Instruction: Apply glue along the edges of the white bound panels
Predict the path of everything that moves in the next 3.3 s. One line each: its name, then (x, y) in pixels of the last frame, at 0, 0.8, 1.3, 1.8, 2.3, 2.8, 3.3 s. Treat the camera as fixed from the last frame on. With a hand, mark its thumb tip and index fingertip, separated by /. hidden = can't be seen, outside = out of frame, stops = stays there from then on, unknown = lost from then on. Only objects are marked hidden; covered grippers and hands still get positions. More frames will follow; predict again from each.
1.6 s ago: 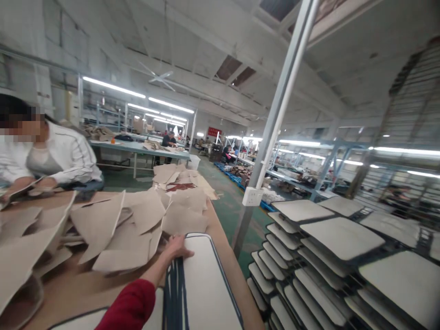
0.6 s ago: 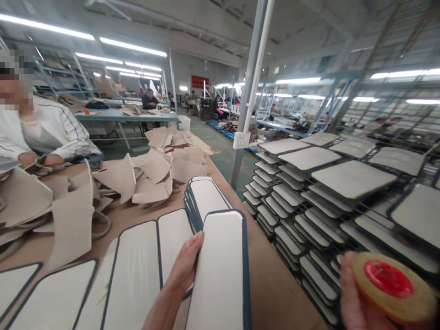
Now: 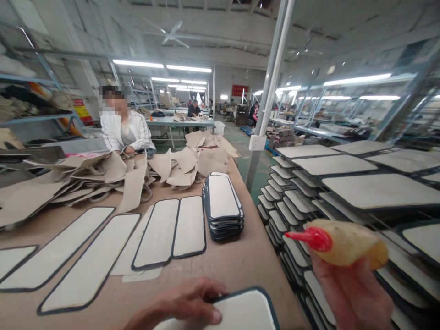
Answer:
white panel with dark bound edge: (230, 316) (153, 289) (135, 315) (142, 317) (148, 323) (151, 325) (145, 323)
yellow glue bottle with red nozzle: (344, 244) (275, 235) (266, 242) (262, 237) (263, 237) stops
left hand: (221, 322)/(230, 316) (191, 278)/(196, 280) (169, 312)/(182, 301) (172, 321)/(194, 299) (179, 317)/(199, 299) (185, 310)/(200, 301) (180, 308)/(196, 298)
right hand: (360, 245)/(349, 226) (283, 251)/(271, 195) (274, 257)/(261, 206) (274, 245)/(259, 210) (273, 240)/(257, 212) (274, 239)/(258, 212) (275, 245)/(260, 209)

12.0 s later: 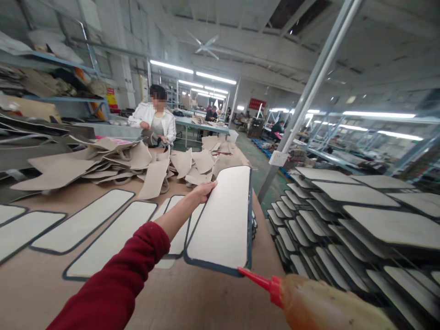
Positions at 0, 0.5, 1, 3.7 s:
white panel with dark bound edge: (223, 218) (232, 228) (225, 238) (214, 258)
yellow glue bottle with red nozzle: hidden (378, 260) (354, 245) (363, 288)
left hand: (223, 182)/(219, 184) (236, 178)/(226, 185) (241, 186)/(231, 190) (215, 203)/(209, 209)

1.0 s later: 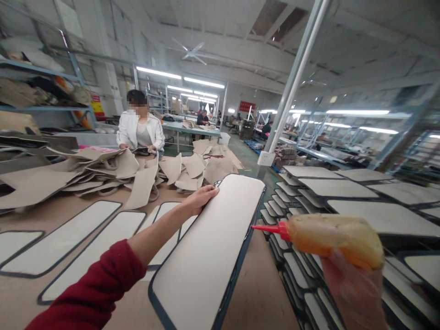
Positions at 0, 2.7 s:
white panel with dark bound edge: (212, 243) (201, 264)
yellow glue bottle with red nozzle: (330, 238) (343, 279)
left hand: (226, 188)/(217, 194) (202, 208)/(196, 214)
right hand: (323, 243)/(342, 227) (343, 281)/(339, 258)

